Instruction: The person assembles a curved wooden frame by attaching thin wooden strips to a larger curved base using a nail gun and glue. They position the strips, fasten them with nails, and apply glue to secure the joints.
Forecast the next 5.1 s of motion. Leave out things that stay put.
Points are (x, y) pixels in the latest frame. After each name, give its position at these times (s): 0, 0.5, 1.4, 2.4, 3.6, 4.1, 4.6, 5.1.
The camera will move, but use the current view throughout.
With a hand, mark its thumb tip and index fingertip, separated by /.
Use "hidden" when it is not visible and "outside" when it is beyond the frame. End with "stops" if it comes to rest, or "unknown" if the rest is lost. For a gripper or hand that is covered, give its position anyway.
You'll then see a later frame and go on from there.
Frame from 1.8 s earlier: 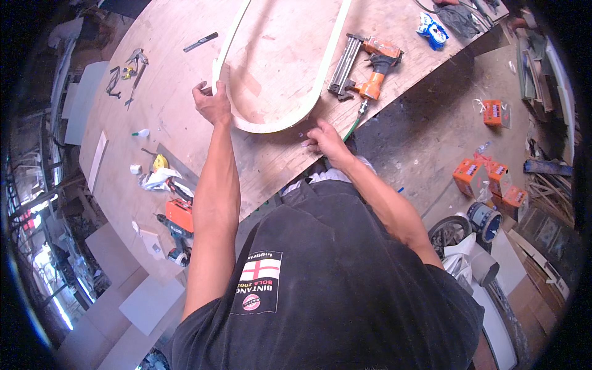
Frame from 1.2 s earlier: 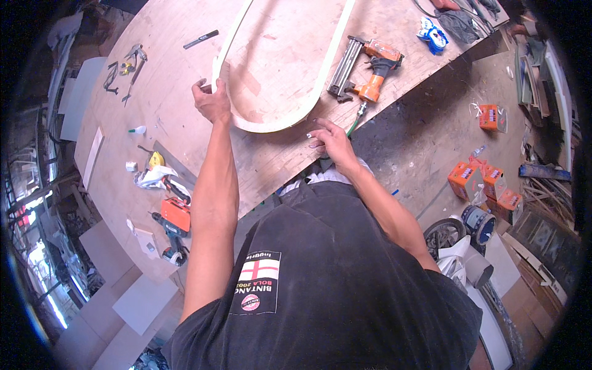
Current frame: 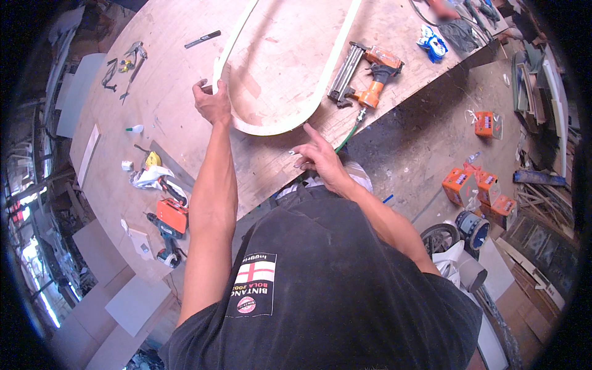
oval bent wooden frame: (286, 54) (309, 16) (298, 15) (295, 17) (334, 6) outside (327, 7) (325, 11)
left hand: (222, 80)/(205, 82) (224, 81)/(211, 82) (225, 85)/(212, 85) (229, 83)/(214, 83) (237, 124)/(216, 126) (231, 106)/(217, 109) (230, 113)/(218, 114) (232, 116)/(218, 118)
right hand: (302, 150)/(310, 129) (307, 143)/(319, 129) (306, 142)/(304, 139) (316, 130)/(309, 125) outside outside outside outside

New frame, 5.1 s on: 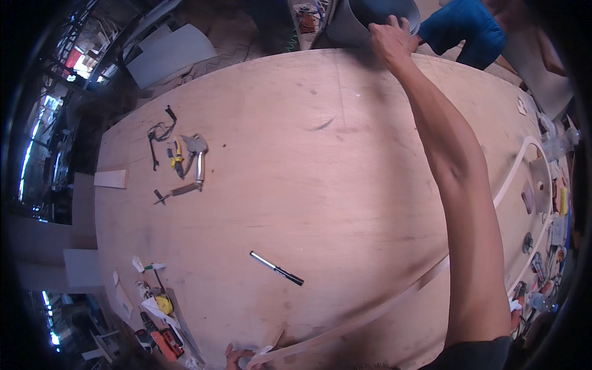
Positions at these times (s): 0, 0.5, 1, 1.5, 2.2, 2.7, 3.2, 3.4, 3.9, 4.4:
oval bent wooden frame: (426, 301) (426, 294) (411, 292) (407, 284) (405, 287) (403, 292) (389, 331) (378, 344) outside outside
large gray rolled sheet: (370, 22) (382, 3) outside outside outside (367, 2) hidden hidden hidden hidden
left hand: (257, 362)/(244, 352) (258, 361)/(243, 349) (263, 354)/(244, 342) (263, 353)/(246, 342) (262, 353)/(246, 343) (263, 356)/(247, 345) (269, 347)/(250, 334) (265, 347)/(247, 335) (280, 351)/(261, 336) (279, 356)/(271, 331)
right hand: (376, 36)/(375, 33) (375, 53)/(376, 41) (377, 68)/(378, 34) (377, 69)/(375, 35) (376, 68)/(374, 36) (371, 68)/(365, 35) (408, 106)/(408, 70) (485, 287)/(497, 250) outside (291, 369)/(309, 356)

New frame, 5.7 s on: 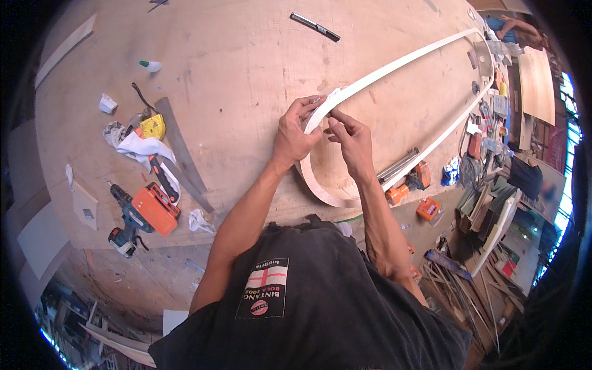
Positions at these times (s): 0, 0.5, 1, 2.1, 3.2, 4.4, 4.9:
oval bent wooden frame: (402, 113) (404, 113) (407, 112) (384, 122) (358, 107) (395, 113) (389, 113)
orange pneumatic nail gun: (407, 178) (407, 178) (406, 176) (414, 238) (435, 275) (361, 131) (346, 121)
left hand: (320, 126)/(318, 98) (317, 124)/(315, 96) (314, 123)/(311, 94) (307, 115)/(303, 85) (289, 102)/(284, 70) (319, 126)/(320, 100) (323, 126)/(321, 100)
right hand: (331, 120)/(331, 111) (414, 186)/(414, 189) (403, 175)/(403, 176) (411, 231)/(412, 234) (427, 263)/(428, 259) (368, 137)/(371, 127) (360, 137)/(364, 124)

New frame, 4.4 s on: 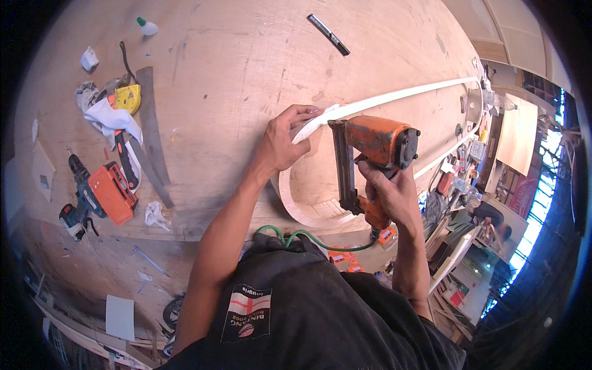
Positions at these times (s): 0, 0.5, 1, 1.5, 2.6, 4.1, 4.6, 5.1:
oval bent wooden frame: (388, 143) (383, 142) (382, 141) (380, 142) (377, 143) (375, 143) (382, 145) (396, 151)
orange pneumatic nail gun: (373, 162) (365, 155) (363, 154) (360, 157) (358, 163) (361, 161) (358, 168) (413, 231)
left hand: (306, 138)/(315, 112) (311, 140)/(316, 112) (310, 139)/(317, 113) (312, 142)/(317, 112) (314, 142)/(318, 113) (312, 142)/(320, 115) (318, 142)/(316, 113) (319, 143)/(319, 106)
right hand: (361, 163)/(364, 152) (352, 161)/(357, 148) (349, 168)/(355, 146) (343, 170)/(354, 147) (342, 180)/(350, 161) (346, 176)/(354, 156) (346, 183)/(353, 161) (418, 232)/(413, 225)

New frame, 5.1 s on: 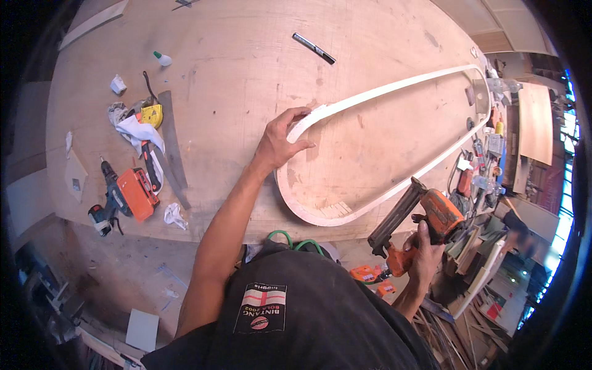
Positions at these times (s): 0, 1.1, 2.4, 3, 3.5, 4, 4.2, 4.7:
oval bent wooden frame: (388, 142) (388, 147) (389, 154) (389, 153) (388, 150) (388, 151) (388, 151) (388, 145)
orange pneumatic nail gun: (419, 222) (398, 165) (371, 135) (369, 132) (375, 137) (363, 133) (363, 134) (358, 133)
left hand: (313, 144)/(308, 110) (322, 124)/(318, 113) (326, 125)/(323, 115) (324, 125)/(323, 113) (325, 124)/(318, 116) (324, 121)/(309, 112) (323, 123)/(308, 111) (306, 129)/(301, 114)
right hand: (423, 222)/(420, 217) (395, 170)/(394, 172) (356, 150)/(361, 149) (354, 145)/(358, 140) (361, 152)/(365, 146) (349, 149)/(354, 145) stops

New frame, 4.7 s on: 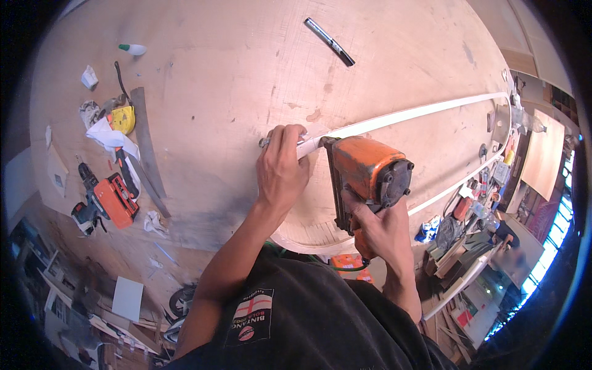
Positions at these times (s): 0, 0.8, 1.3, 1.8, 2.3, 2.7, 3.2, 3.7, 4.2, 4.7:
oval bent wooden frame: (394, 168) (392, 172) (389, 174) (388, 174) (392, 168) (382, 155) (390, 143) (395, 137) stops
orange pneumatic nail gun: (365, 180) (354, 187) (353, 186) (359, 183) (378, 227) (399, 289) (394, 233) (387, 218) (388, 214) (391, 231)
left hand: (304, 149)/(300, 134) (302, 149)/(301, 140) (303, 149)/(300, 141) (303, 150)/(301, 141) (304, 145)/(296, 128) (297, 142)/(280, 113) (275, 209)/(259, 185) (296, 242)/(287, 231) (300, 221)/(300, 215) (297, 222)/(298, 219)
right hand: (348, 196)/(352, 193) (339, 202)/(345, 196) (340, 201)/(344, 195) (344, 198)/(350, 190) (364, 227)/(373, 209) (413, 283)/(419, 271) (413, 228)/(411, 222) (402, 214)/(390, 210) (399, 216)/(390, 217) (351, 217)/(351, 203)

